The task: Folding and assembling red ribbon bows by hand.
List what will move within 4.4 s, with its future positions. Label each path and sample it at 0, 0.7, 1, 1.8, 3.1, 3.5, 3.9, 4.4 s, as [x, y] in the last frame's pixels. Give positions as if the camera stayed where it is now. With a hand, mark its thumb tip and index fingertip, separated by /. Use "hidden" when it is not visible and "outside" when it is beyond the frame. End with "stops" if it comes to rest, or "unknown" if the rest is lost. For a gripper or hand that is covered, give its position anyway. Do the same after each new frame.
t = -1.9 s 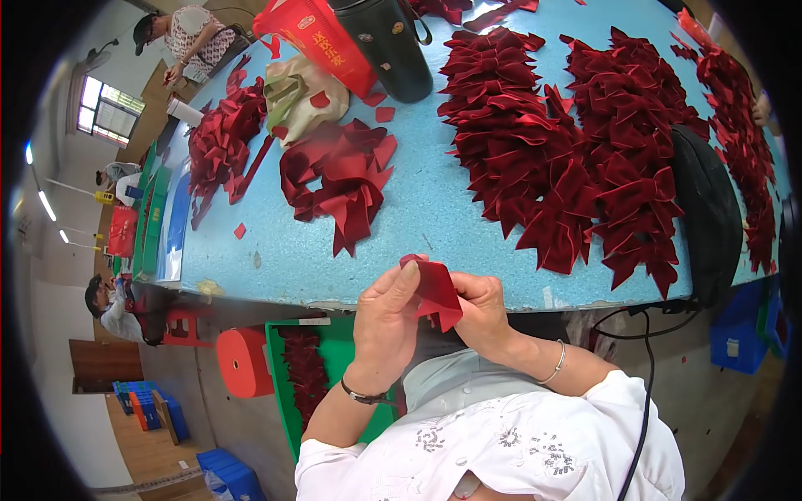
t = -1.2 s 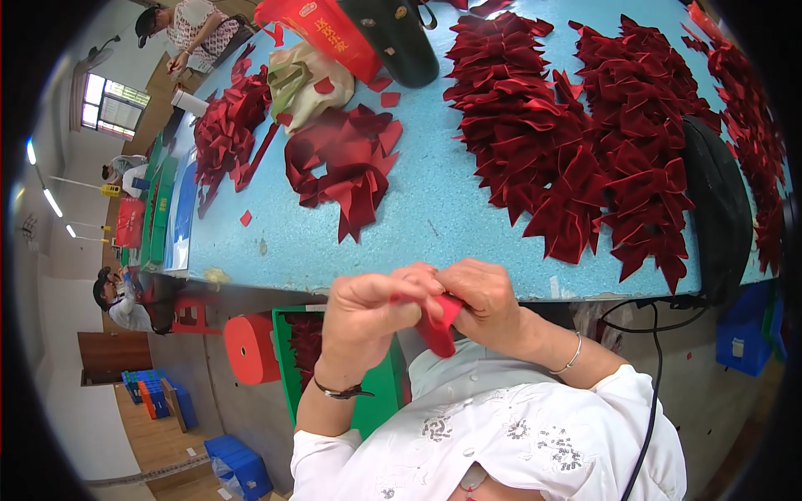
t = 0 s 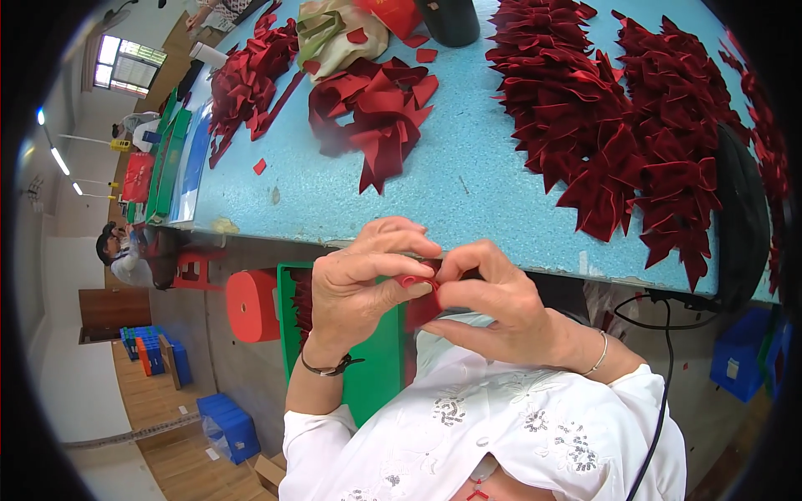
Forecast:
red velvet ribbon strip: [424, 294] [444, 294] [438, 327] [424, 292] [444, 290] [445, 294] [445, 281] [446, 271]
left hand: [429, 291]/[428, 270] [408, 344]/[412, 326] [408, 346]/[409, 339] [405, 292]/[407, 275] [428, 285]/[432, 278] [426, 292]/[431, 279] [424, 285]/[423, 277] [450, 293]/[453, 269]
right hand: [437, 322]/[447, 300] [451, 285]/[433, 254] [443, 320]/[424, 308] [434, 292]/[431, 283] [450, 301]/[447, 293] [449, 303]/[448, 295] [442, 295]/[434, 281] [449, 280]/[439, 269]

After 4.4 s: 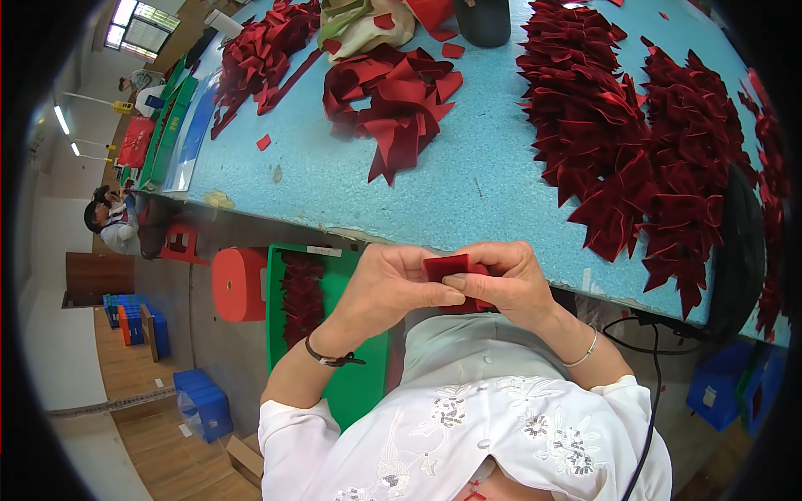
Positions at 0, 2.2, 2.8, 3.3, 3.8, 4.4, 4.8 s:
red velvet ribbon strip: [452, 273] [455, 259] [448, 230] [456, 225] [447, 227] [427, 226] [447, 226]
left hand: [454, 295]/[459, 271] [406, 255]/[416, 238] [370, 233]/[391, 216] [357, 226]/[384, 213] stops
right hand: [454, 282]/[444, 270] [494, 261]/[499, 254] [534, 239]/[523, 228] [552, 242]/[540, 222] [474, 230]/[466, 207] [459, 243]/[446, 223] [496, 236]/[483, 213]

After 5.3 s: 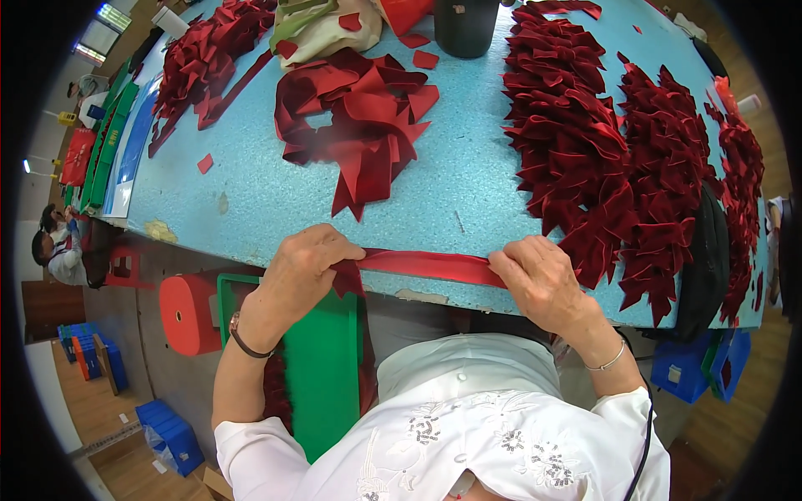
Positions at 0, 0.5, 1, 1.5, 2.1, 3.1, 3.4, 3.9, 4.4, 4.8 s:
red velvet ribbon strip: [439, 267] [436, 262] [448, 262] [454, 263] [460, 262] [450, 261] [459, 261] [447, 260] [445, 258] [471, 263]
left hand: [323, 261]/[357, 250] [317, 253]/[350, 238] [324, 243]/[353, 229] [349, 252]/[360, 244] [353, 253]/[364, 243] [358, 257]/[396, 229] [362, 256]/[396, 227] [364, 256]/[394, 227] [366, 256]/[395, 227] [361, 256]/[368, 241]
right hand: [509, 271]/[501, 256] [518, 286]/[507, 267] [542, 294]/[533, 272] [557, 305]/[550, 278] [557, 307]/[552, 276] [483, 295]/[485, 268] [449, 271]/[444, 246] [478, 289]/[470, 258] [472, 278]/[467, 257] [402, 273]/[399, 242]

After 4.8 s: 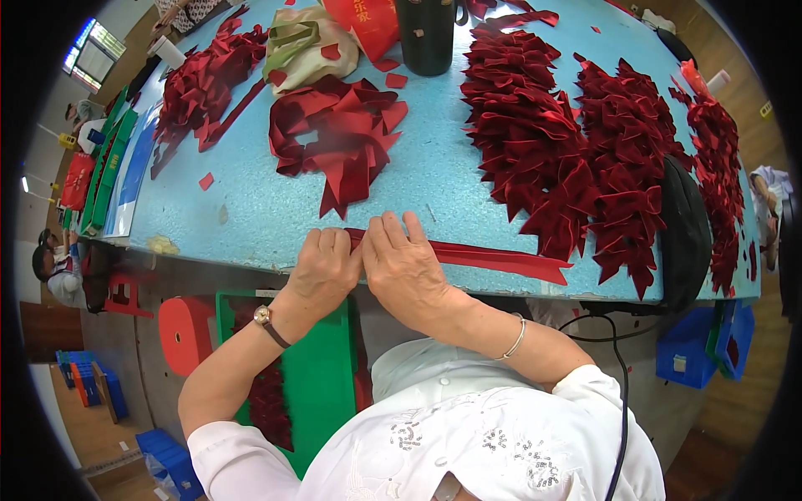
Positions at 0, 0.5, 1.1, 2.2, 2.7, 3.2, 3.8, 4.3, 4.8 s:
red velvet ribbon strip: [446, 253] [437, 259] [426, 256] [430, 256] [435, 260] [426, 258] [437, 261] [404, 252] [363, 269]
left hand: [346, 255]/[352, 241] [349, 254]/[372, 222] [344, 254]/[371, 221] [337, 256]/[352, 231] [342, 256]/[353, 228] [336, 259]/[351, 230] [335, 256]/[350, 230] [329, 248]/[350, 229] [322, 273]/[341, 233]
right hand: [383, 266]/[378, 236] [375, 308]/[380, 251] [415, 325]/[426, 261] [463, 321]/[488, 264] [368, 318]/[372, 250] [418, 336]/[438, 271] [484, 323]/[517, 279] [414, 221]/[415, 202] [378, 266]/[373, 254]

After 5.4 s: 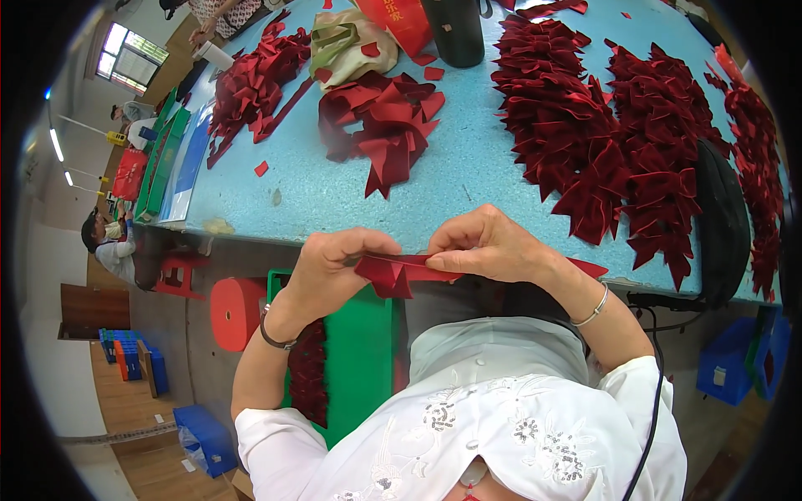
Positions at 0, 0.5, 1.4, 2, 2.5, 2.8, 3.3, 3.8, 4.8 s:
red velvet ribbon strip: [420, 268] [421, 279] [427, 283] [423, 296] [425, 288] [427, 280] [433, 274] [440, 249] [450, 252]
left hand: [382, 268]/[390, 249] [395, 275]/[398, 257] [392, 285]/[406, 268] [408, 298]/[417, 275] [416, 288]/[419, 283] [419, 279]/[422, 274] [432, 277]/[428, 275] [434, 245]/[432, 244] [449, 242]/[451, 239]
right hand: [434, 262]/[436, 266] [432, 271]/[442, 279] [440, 272]/[442, 282] [436, 292]/[437, 294] [447, 284]/[444, 278] [450, 280]/[448, 273] [453, 272]/[455, 266] [456, 256]/[452, 244] [473, 250]/[467, 242]

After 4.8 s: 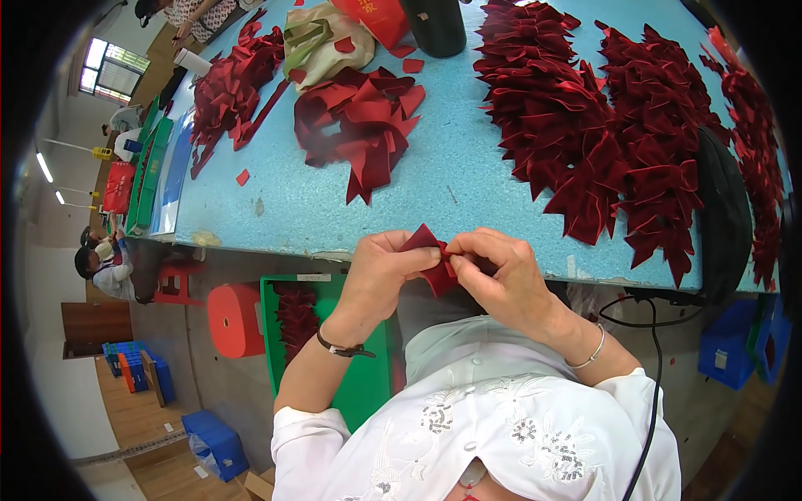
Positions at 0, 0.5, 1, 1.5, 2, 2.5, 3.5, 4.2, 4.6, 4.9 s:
red velvet ribbon strip: [436, 261] [439, 250] [457, 238] [445, 230] [473, 240] [448, 338] [427, 332] [417, 336] [410, 347] [410, 348]
left hand: [435, 250]/[438, 245] [439, 253]/[443, 244] [444, 238]/[450, 228] [428, 205]/[433, 198] [454, 227]/[460, 213] [428, 349]/[430, 332] [410, 350]/[410, 329] [396, 349]/[397, 326] [396, 352]/[398, 328] [399, 356]/[400, 332]
right hand: [460, 258]/[454, 250] [464, 263]/[456, 246] [466, 288]/[457, 242] [475, 293]/[481, 250] [455, 284]/[452, 248] [447, 285]/[461, 277] [458, 317]/[455, 303] [471, 323]/[451, 298] [463, 328]/[446, 317] [457, 316]/[441, 307]

